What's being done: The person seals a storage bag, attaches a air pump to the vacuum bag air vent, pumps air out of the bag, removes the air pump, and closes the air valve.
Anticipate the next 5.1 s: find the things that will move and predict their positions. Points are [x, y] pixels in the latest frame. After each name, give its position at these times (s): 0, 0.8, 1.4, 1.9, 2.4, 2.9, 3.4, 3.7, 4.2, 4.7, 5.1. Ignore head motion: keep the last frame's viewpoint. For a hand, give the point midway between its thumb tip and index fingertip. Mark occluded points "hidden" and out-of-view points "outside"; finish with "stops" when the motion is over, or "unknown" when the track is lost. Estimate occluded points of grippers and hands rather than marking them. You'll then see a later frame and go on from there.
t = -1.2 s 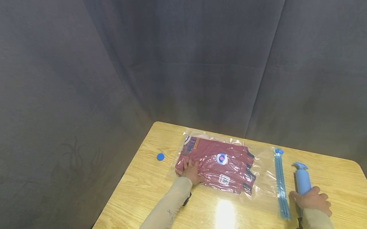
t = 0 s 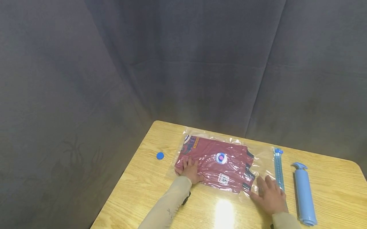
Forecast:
small round blue valve cap: [160, 156] [160, 156] [160, 156] [163, 158] [166, 157] [190, 153] [206, 157] [212, 158] [219, 159] [220, 157] [222, 157]
left hand: [202, 166] [197, 162] [167, 153] [167, 155] [170, 154] [191, 151] [207, 155] [212, 156] [218, 156] [220, 155] [222, 154]

